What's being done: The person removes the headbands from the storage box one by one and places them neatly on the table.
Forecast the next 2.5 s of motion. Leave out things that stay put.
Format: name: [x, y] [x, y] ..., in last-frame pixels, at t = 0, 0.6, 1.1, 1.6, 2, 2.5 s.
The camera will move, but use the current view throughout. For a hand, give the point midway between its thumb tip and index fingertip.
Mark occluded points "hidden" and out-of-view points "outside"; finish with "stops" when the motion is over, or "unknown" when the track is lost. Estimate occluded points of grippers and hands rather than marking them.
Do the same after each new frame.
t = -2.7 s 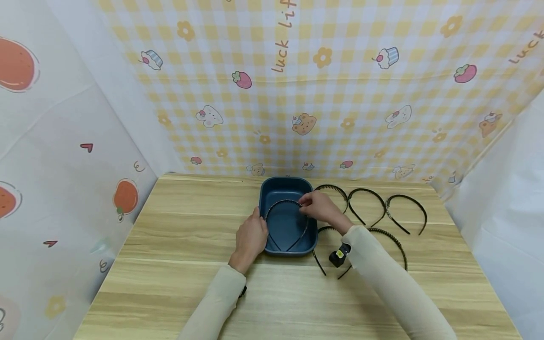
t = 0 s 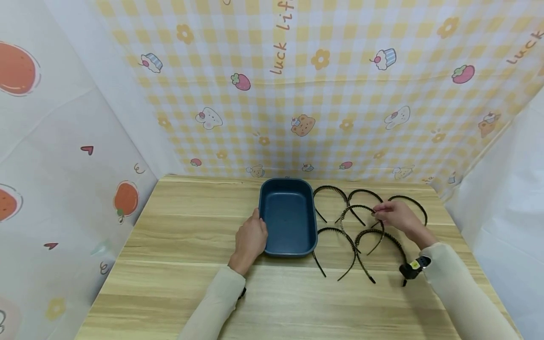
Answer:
thin black headband: [362, 229] [386, 237] [397, 241] [412, 245] [425, 255] hidden
right hand: [374, 213] [395, 220] [406, 224] [419, 228] [431, 238] unknown

